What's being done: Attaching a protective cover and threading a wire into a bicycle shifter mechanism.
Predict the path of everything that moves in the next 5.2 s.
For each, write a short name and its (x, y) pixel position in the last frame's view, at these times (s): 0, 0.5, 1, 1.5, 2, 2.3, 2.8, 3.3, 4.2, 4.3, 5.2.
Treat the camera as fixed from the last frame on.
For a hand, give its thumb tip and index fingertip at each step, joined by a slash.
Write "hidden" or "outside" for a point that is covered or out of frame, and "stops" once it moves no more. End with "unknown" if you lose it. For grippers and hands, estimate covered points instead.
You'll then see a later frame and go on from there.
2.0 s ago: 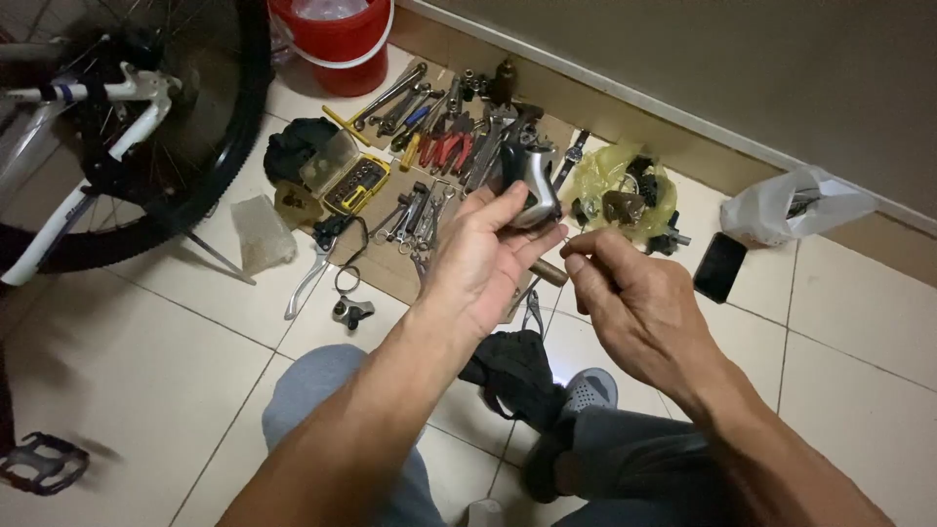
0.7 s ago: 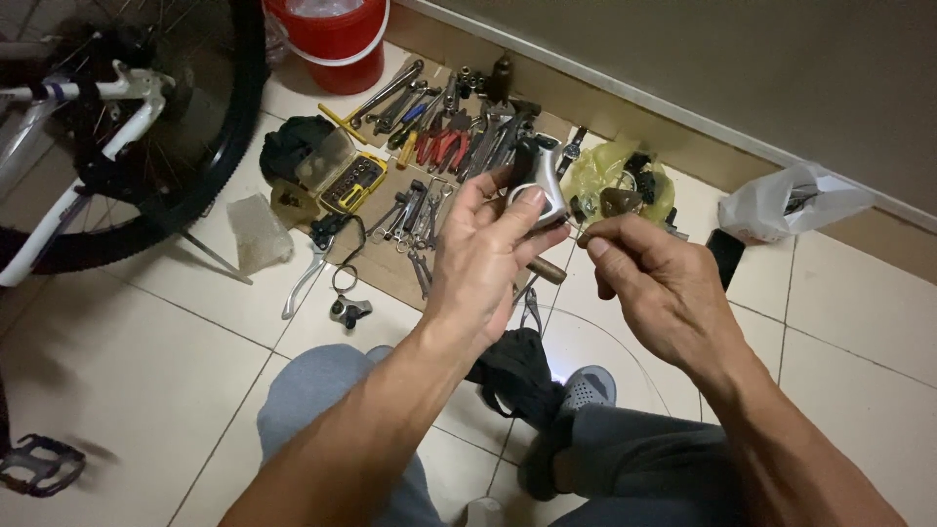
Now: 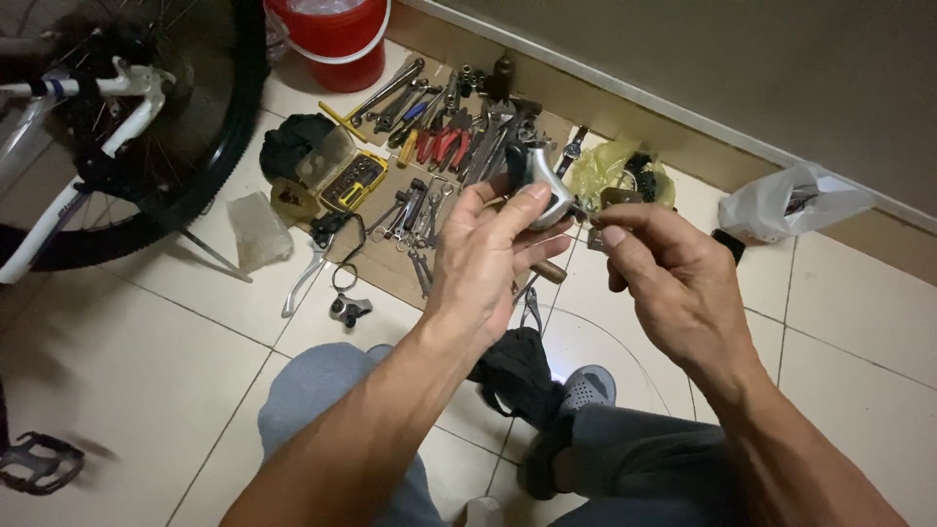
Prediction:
silver and black bicycle shifter: (539, 184) (543, 184) (555, 186) (582, 179) (607, 188) (609, 194) (616, 198) (573, 171) (619, 246) (622, 253) (616, 275)
thin metal shifter cable: (615, 340) (616, 339) (616, 340) (605, 338) (607, 351) (605, 352) (637, 345) (640, 347) (689, 316) (691, 320) (704, 340)
left hand: (538, 186)/(516, 181) (542, 189)/(519, 179) (564, 197)/(525, 178) (599, 227)/(545, 174) (613, 240)/(573, 173) (608, 246)/(572, 183) (602, 243)/(572, 183) (598, 220)/(547, 177) (607, 273)/(613, 209) (607, 280)/(617, 216) (606, 256)/(618, 238)
right hand: (612, 228)/(587, 217) (607, 235)/(580, 225) (597, 237)/(588, 235) (618, 228)/(614, 225) (609, 236)/(600, 237) (603, 222)/(594, 237) (600, 228)/(588, 245) (607, 236)/(599, 234) (709, 230)/(695, 229) (710, 230)/(698, 228) (698, 248)/(682, 254)

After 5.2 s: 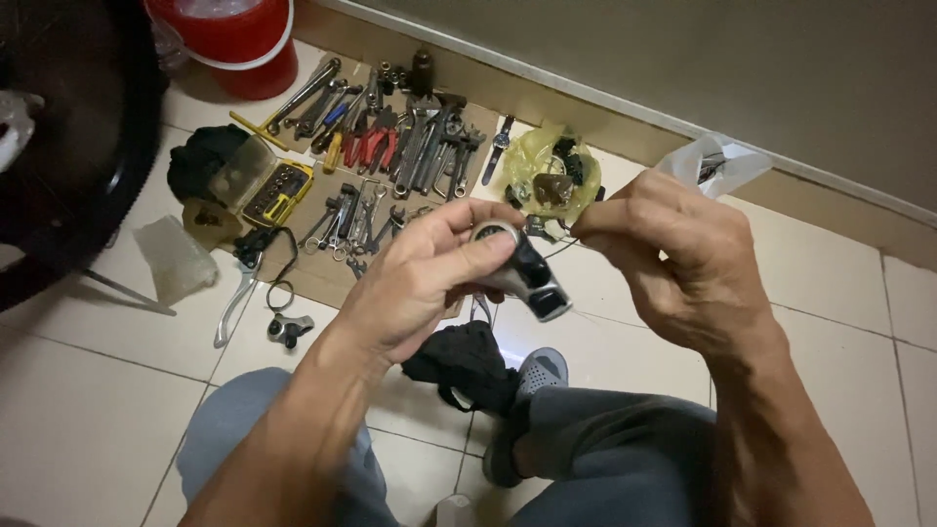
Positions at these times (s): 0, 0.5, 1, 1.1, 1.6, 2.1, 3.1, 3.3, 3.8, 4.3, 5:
silver and black bicycle shifter: (521, 266) (497, 245) (496, 237) (494, 236) (490, 235) (489, 232) (493, 221) (497, 222) (497, 214) (499, 208) (502, 216)
thin metal shifter cable: (609, 319) (599, 335) (596, 337) stops
left hand: (507, 248)/(521, 228) (488, 205)/(489, 203) (478, 200)/(490, 191) (474, 198)/(487, 195) (475, 199)/(485, 189) (481, 199)/(484, 192) (489, 209)/(479, 179) (495, 213)/(483, 178) (482, 210)/(474, 171) (489, 219)/(474, 167) (508, 250)/(489, 182)
right hand: (595, 230)/(580, 238) (571, 235)/(557, 242) (565, 244)/(549, 239) (568, 246)/(551, 241) (565, 240)/(549, 234) (562, 240)/(552, 242) (568, 233)/(550, 232) (571, 230)/(562, 235) (560, 250)/(541, 244) (554, 245)/(540, 229) (559, 254)/(544, 236)

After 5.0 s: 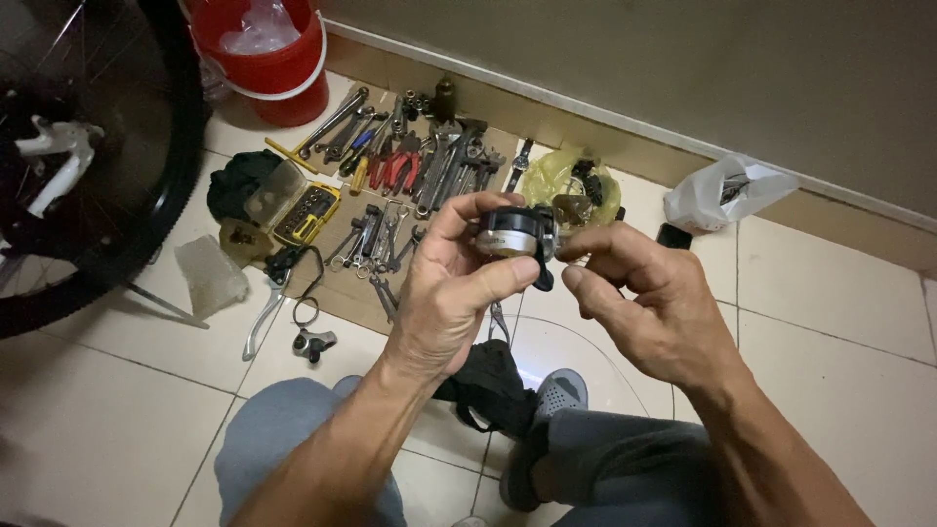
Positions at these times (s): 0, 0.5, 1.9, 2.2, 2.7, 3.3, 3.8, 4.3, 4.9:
silver and black bicycle shifter: (517, 239) (515, 239) (517, 264) (524, 267) (519, 257) (507, 245) (503, 240) (508, 244) (467, 244)
thin metal shifter cable: (603, 354) (602, 354) (598, 246) (603, 249) (624, 242) (603, 239) (611, 244) (587, 245) (558, 319)
left hand: (522, 271)/(505, 207) (539, 273)/(521, 215) (508, 225)/(511, 248) (517, 226)/(517, 257) (504, 225)/(504, 219) (496, 225)/(519, 219) (504, 246)/(520, 214) (487, 246)/(528, 221) (456, 200)/(472, 213)
right hand: (572, 275)/(557, 258) (584, 263)/(570, 253) (521, 306)/(525, 220) (525, 304)/(524, 226) (543, 286)/(540, 223) (525, 292)/(519, 240) (509, 291)/(545, 252) (495, 297)/(512, 233) (547, 261)/(559, 241)

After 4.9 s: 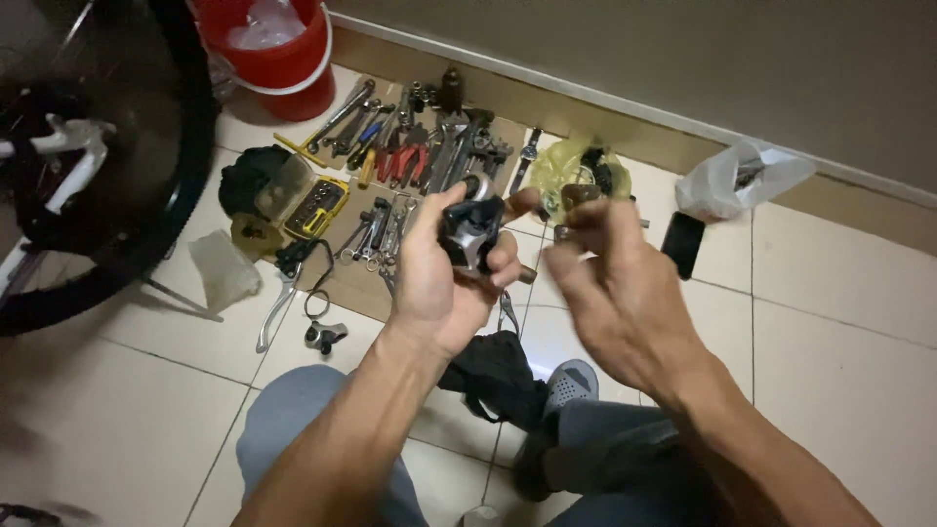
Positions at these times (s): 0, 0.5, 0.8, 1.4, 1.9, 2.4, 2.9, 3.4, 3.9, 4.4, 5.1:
silver and black bicycle shifter: (471, 231) (468, 236) (471, 238) (490, 237) (499, 241) (509, 246) (514, 246) (528, 240) (546, 239) (553, 244) (556, 239)
thin metal shifter cable: (564, 306) (562, 312) (578, 322) (534, 307) (548, 308) (554, 312) (564, 318) (590, 330) (585, 334) (589, 343) (581, 342)
left hand: (460, 188)/(477, 200) (454, 198)/(504, 211) (454, 200)/(489, 208) (468, 197)/(509, 208) (489, 200)/(514, 211) (500, 208)/(523, 206) (500, 211)/(525, 202) (514, 219)/(537, 210) (542, 237)/(549, 216) (551, 240)/(559, 220) (545, 236)/(562, 217)
right hand: (552, 247)/(565, 227) (574, 227)/(586, 317) (630, 199)/(603, 216) (533, 276)/(537, 268) (548, 261)/(544, 265) (542, 280)/(531, 265) (554, 258)/(537, 250) (555, 262)/(562, 245) (573, 258)/(579, 237) (579, 257)/(576, 261) (589, 261)/(594, 270)

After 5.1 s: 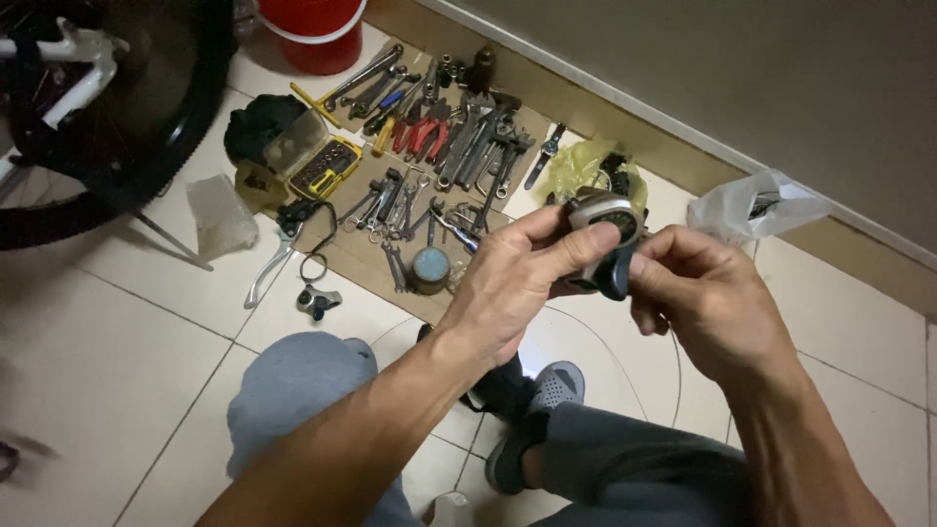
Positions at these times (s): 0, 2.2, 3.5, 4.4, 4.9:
silver and black bicycle shifter: (605, 240) (501, 275) (519, 296) (531, 304) (526, 305)
thin metal shifter cable: (608, 348) hidden (561, 245) (578, 258) (569, 263)
left hand: (607, 235)/(618, 218) (536, 249)/(542, 259) (557, 271)/(554, 284) (560, 278)/(569, 296) (556, 277)/(554, 296)

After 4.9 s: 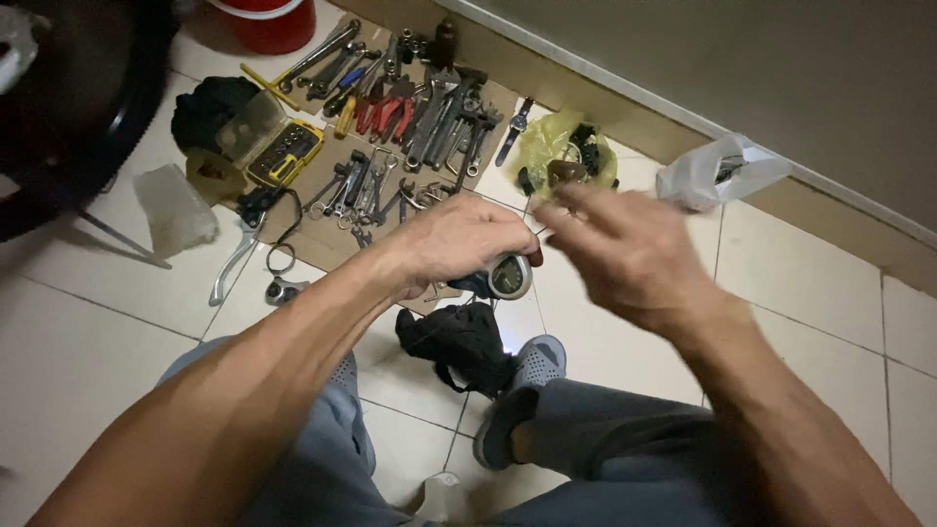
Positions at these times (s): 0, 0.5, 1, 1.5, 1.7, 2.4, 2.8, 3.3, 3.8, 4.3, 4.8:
silver and black bicycle shifter: (501, 277) (491, 276) (493, 278) (499, 278) (495, 271) (511, 256) (466, 200) (476, 209) (450, 230) (471, 241) (497, 266)
thin metal shifter cable: (542, 231) (553, 213) (584, 192) (540, 231) (553, 215) (570, 202) (564, 186) (543, 223) (579, 163) (542, 214) (521, 189)
left hand: (529, 246)/(528, 266) (522, 241)/(530, 263) (523, 242)/(530, 263) (529, 239)/(532, 263) (522, 229)/(525, 249) (538, 211)/(537, 233) (468, 155)/(494, 170) (482, 160)/(495, 163) (474, 183)/(469, 173) (491, 195)/(507, 182) (509, 225)/(531, 205)
right hand: (553, 221)/(545, 204) (605, 196)/(617, 147) (655, 171)/(636, 161) (563, 219)/(543, 220) (587, 208)/(569, 212) (596, 198)/(590, 176) (600, 215)/(594, 198) (560, 243)/(546, 225) (623, 192)/(617, 172) (604, 223)/(581, 212) (536, 249)/(527, 252)

